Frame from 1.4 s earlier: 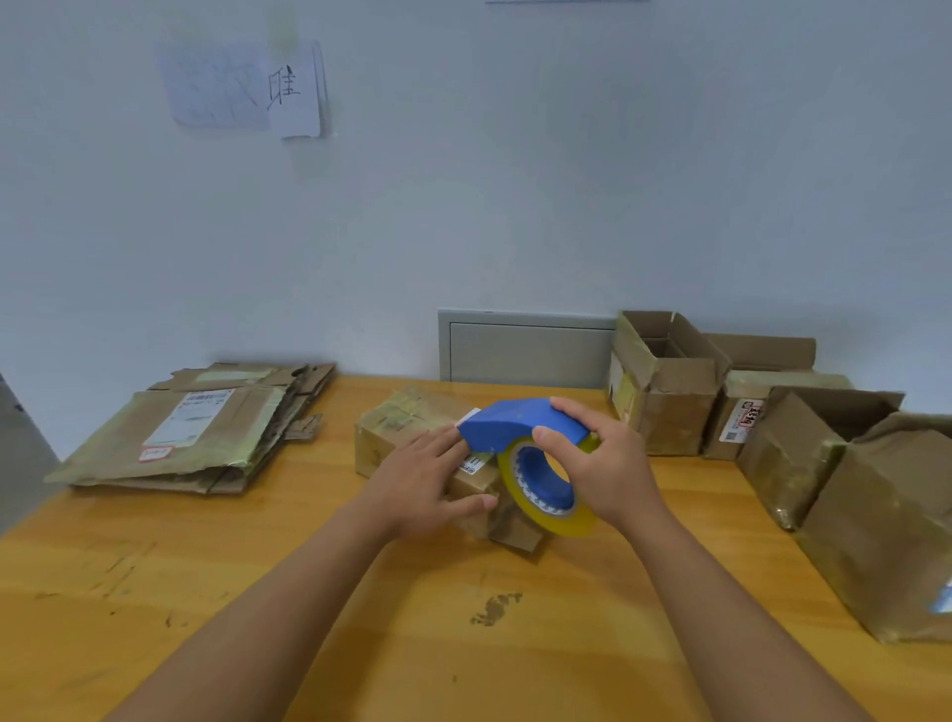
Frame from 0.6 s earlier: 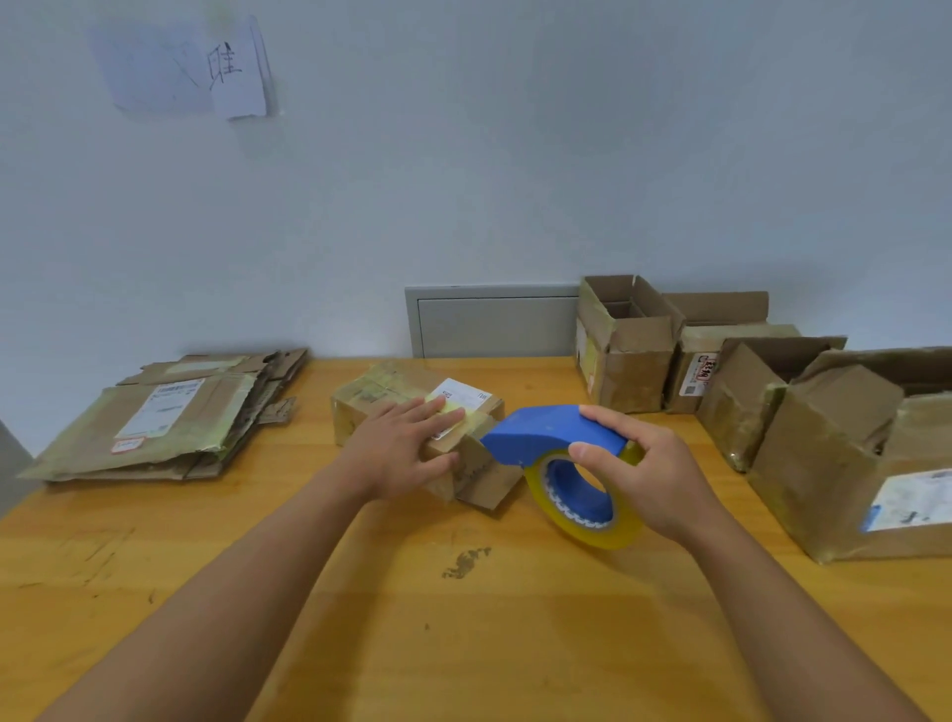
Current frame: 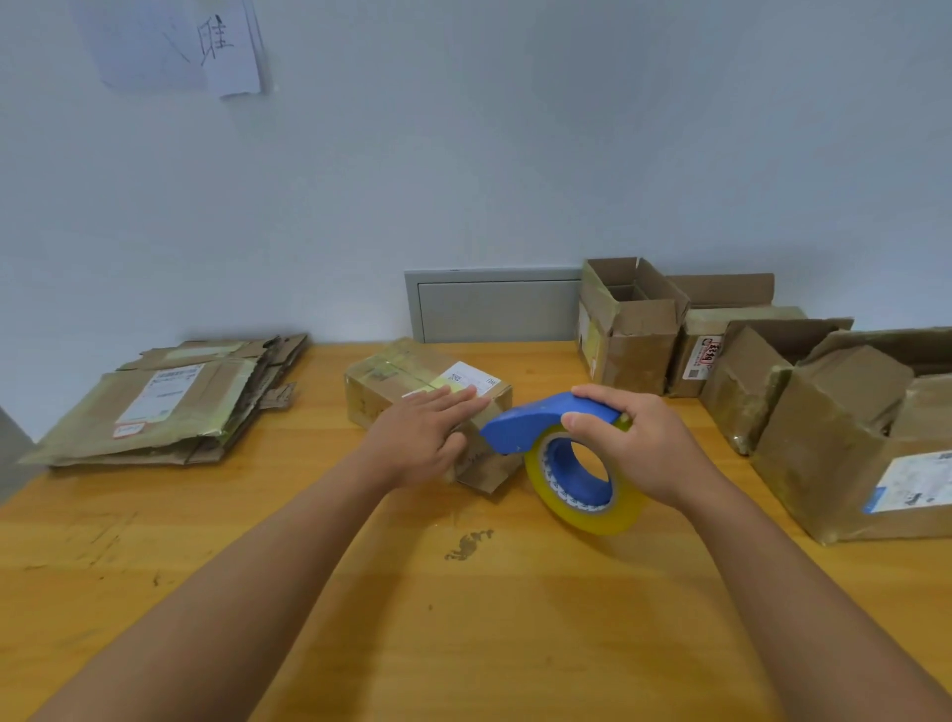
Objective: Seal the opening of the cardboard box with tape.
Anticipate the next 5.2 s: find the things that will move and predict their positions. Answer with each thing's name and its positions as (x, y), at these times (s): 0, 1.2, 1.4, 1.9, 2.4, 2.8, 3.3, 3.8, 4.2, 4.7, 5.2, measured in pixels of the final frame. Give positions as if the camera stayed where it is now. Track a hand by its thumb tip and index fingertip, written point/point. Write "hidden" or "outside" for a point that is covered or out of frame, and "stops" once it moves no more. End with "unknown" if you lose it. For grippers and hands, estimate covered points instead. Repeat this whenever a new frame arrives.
blue tape dispenser with yellowish tape roll: (571, 451) (582, 409) (566, 400) (571, 406) (571, 405) (574, 406) (570, 409) (570, 407) (570, 366) (546, 367) (531, 376)
small cardboard box with white label: (428, 406) (421, 403) (422, 397) (444, 397) (462, 402) (462, 402) (457, 403) (448, 403) (452, 420) stops
left hand: (461, 426)/(486, 391) (481, 411)/(481, 394) (482, 413)/(482, 397) (467, 412)/(462, 394) (455, 434)/(458, 412) (454, 431)/(461, 411) (459, 437)/(463, 411) (454, 432)/(461, 408) (462, 404)/(465, 391) (460, 327)/(486, 346) (449, 360)/(461, 377)
right hand: (568, 415)/(568, 385) (586, 376)/(608, 357) (566, 385)/(596, 360) (568, 402)/(598, 373) (575, 409)/(599, 381) (579, 411)/(600, 383) (577, 409)/(601, 376) (576, 405)/(602, 374) (615, 352)/(612, 321) (599, 347)/(578, 315) (575, 351)/(556, 322)

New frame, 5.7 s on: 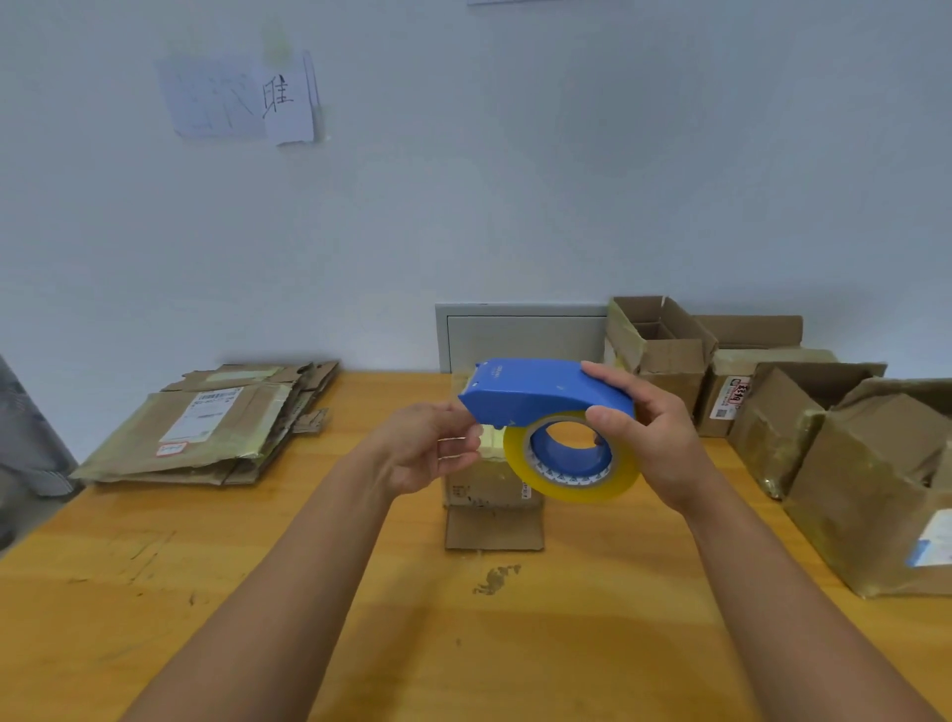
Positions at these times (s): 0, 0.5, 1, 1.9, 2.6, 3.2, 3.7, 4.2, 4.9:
blue tape dispenser with yellowish tape roll: (558, 421) (596, 439) (591, 446) (556, 447) (602, 460) (617, 470) (612, 462) (628, 479) (581, 427)
small cardboard box with white label: (491, 464) (491, 464) (491, 464) (481, 439) (486, 435) (488, 435) (490, 434) (488, 436) (487, 419)
left hand: (480, 422)/(487, 417) (442, 435)/(437, 433) (448, 448)/(441, 444) (450, 467)/(464, 431) (468, 471)/(475, 435) (463, 470)/(474, 437) (483, 474)/(480, 440) (481, 472)/(478, 439) (510, 475)/(515, 435)
right hand: (590, 411)/(580, 365) (615, 419)/(596, 383) (605, 434)/(586, 398) (563, 436)/(556, 399) (618, 451)/(604, 412) (631, 459)/(612, 421) (600, 423)/(588, 409) (602, 463)/(591, 435) (579, 409)/(602, 389)

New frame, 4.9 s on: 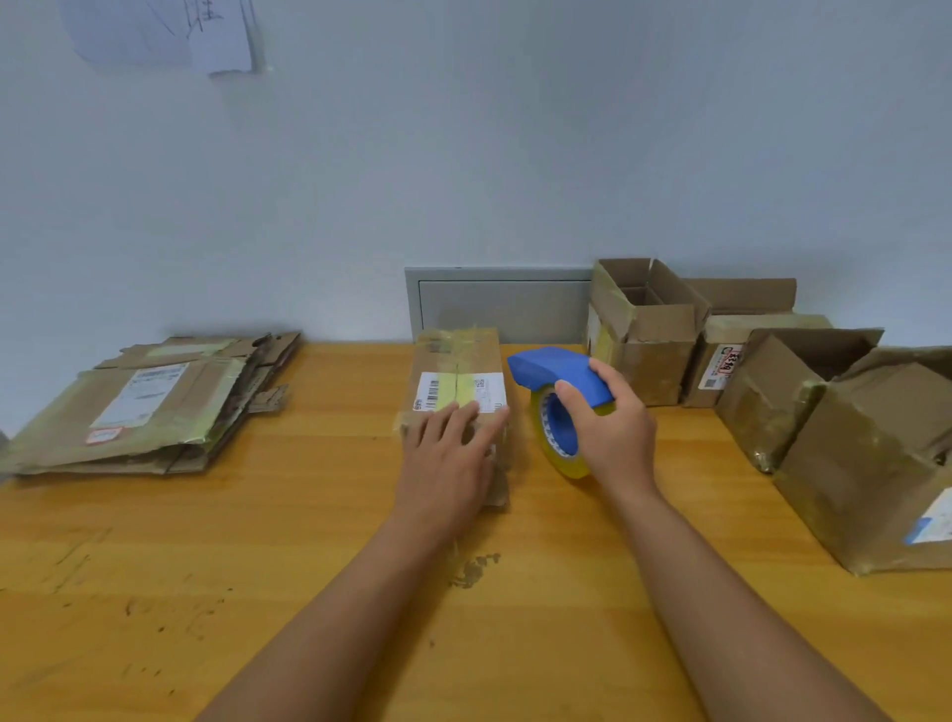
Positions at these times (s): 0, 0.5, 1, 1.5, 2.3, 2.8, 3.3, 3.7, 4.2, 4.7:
left hand: (488, 455)/(493, 412) (474, 460)/(470, 407) (457, 457)/(447, 414) (478, 414)/(454, 385) (510, 424)/(475, 423) (515, 432)/(476, 420) (482, 413)/(476, 414) (473, 427)/(474, 402) (468, 419)/(462, 412) (474, 425)/(463, 403)
right hand: (563, 383)/(588, 360) (566, 400)/(592, 368) (572, 409)/(601, 376) stops

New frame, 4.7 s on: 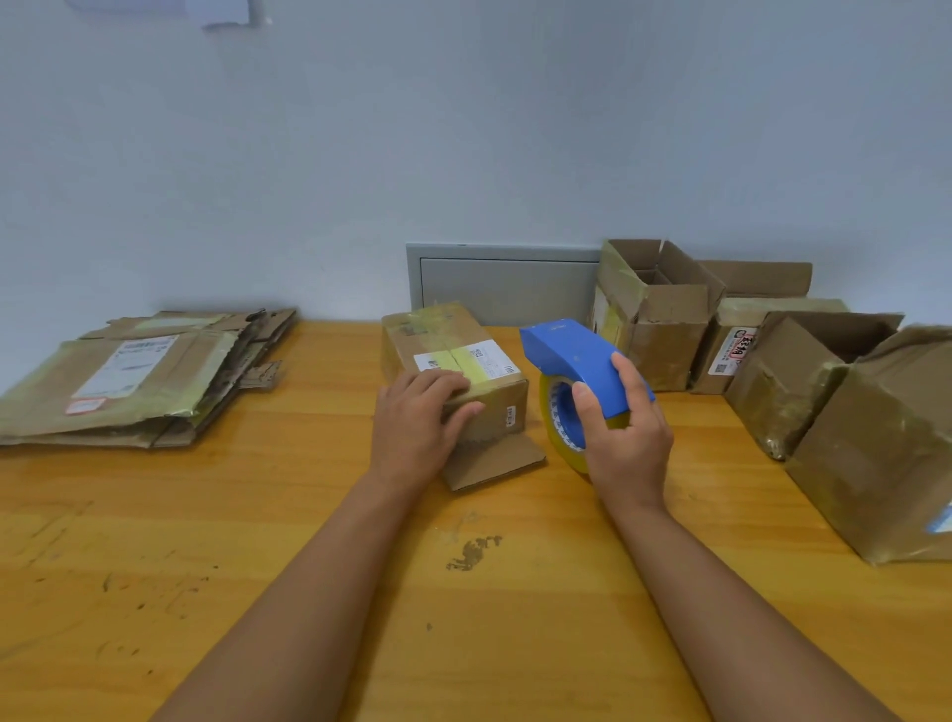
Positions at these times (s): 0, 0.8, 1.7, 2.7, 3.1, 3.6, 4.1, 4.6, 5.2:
small cardboard box with white label: (457, 383) (455, 380) (442, 379) (447, 381) (444, 379) (421, 386) (411, 394) (449, 381) (475, 403)
left hand: (477, 403)/(465, 380) (459, 406)/(467, 377) (456, 404)/(457, 381) (451, 403)/(459, 390) (508, 395)/(471, 378) (440, 408)/(433, 375) (512, 403)/(482, 373) (476, 408)/(468, 398) (444, 430)/(460, 406)

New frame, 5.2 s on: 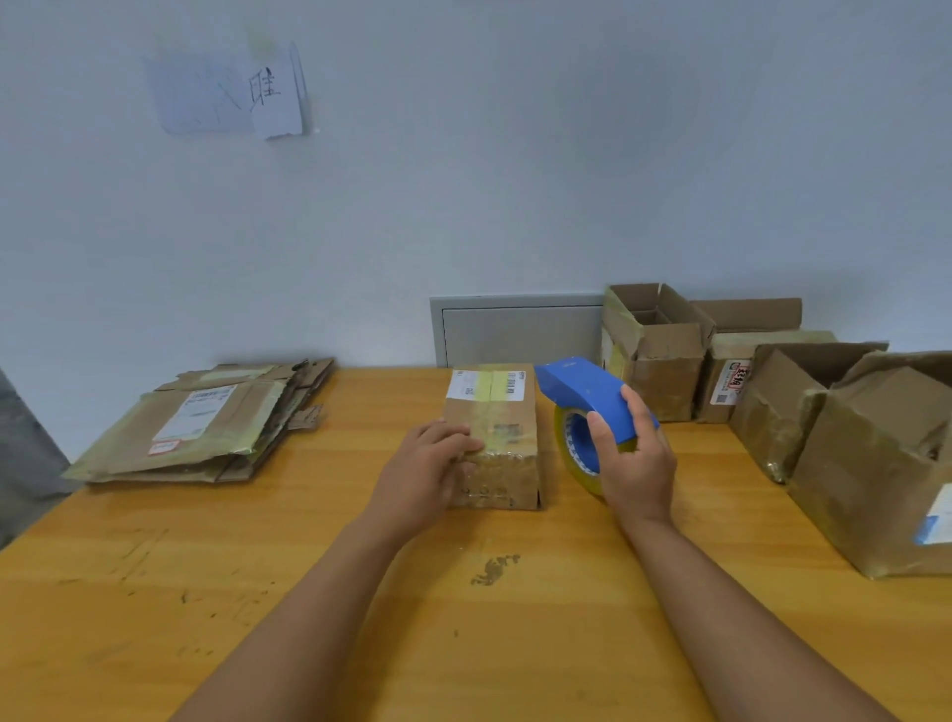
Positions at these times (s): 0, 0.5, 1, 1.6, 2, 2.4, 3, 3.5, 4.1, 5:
blue tape dispenser with yellowish tape roll: (591, 418) (591, 418) (591, 393) (550, 415) (542, 434) (580, 457) (601, 451) (591, 450) (588, 455) (599, 468)
small cardboard box with white label: (491, 435) (484, 446) (476, 461) (476, 461) (476, 461) (476, 461) (476, 461) (476, 461) (479, 449) (468, 444)
left hand: (465, 460)/(478, 439) (465, 471)/(476, 445) (461, 405)/(470, 404) (453, 397)/(476, 399) (459, 419)/(470, 426) (412, 426)/(418, 440) (422, 440)/(426, 459) (427, 450)/(427, 469) (470, 497)/(473, 453) (446, 484)/(457, 445)
right hand: (593, 415)/(622, 389) (600, 407)/(622, 378) (646, 363)/(634, 325) (599, 386)/(580, 350) (584, 409)/(568, 365) (600, 441)/(586, 393) (611, 429)/(584, 394) (596, 427)/(569, 397) (597, 430)/(572, 400) (606, 442)/(593, 410)

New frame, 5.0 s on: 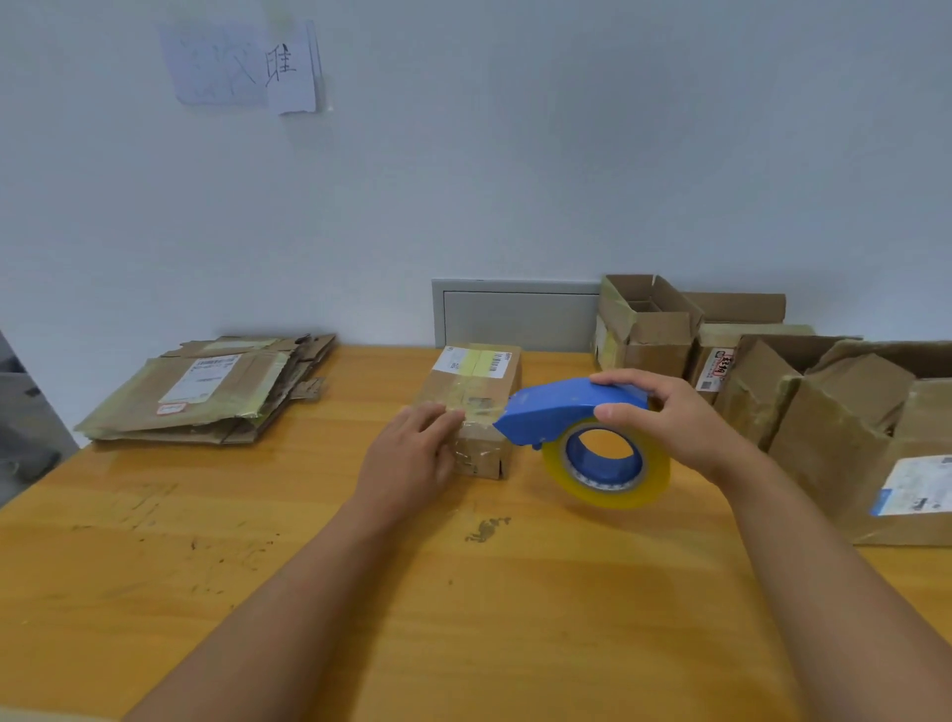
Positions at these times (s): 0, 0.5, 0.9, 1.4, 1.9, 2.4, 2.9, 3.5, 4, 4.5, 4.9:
blue tape dispenser with yellowish tape roll: (589, 435) (592, 438) (600, 451) (578, 407) (564, 405) stops
left hand: (444, 450)/(455, 415) (462, 461)/(478, 408) (469, 458)/(480, 409) (487, 460)/(480, 429) (514, 437)/(494, 428) (501, 423)/(490, 428) (513, 430)/(486, 413) (485, 404)/(487, 416) (499, 428)/(486, 420) (500, 427)/(479, 415) (488, 423)/(476, 423)
right hand: (597, 410)/(586, 382) (575, 403)/(565, 389) (566, 420)/(562, 406) (577, 379)/(599, 361) (561, 393)/(589, 370) (564, 403)/(595, 379) stops

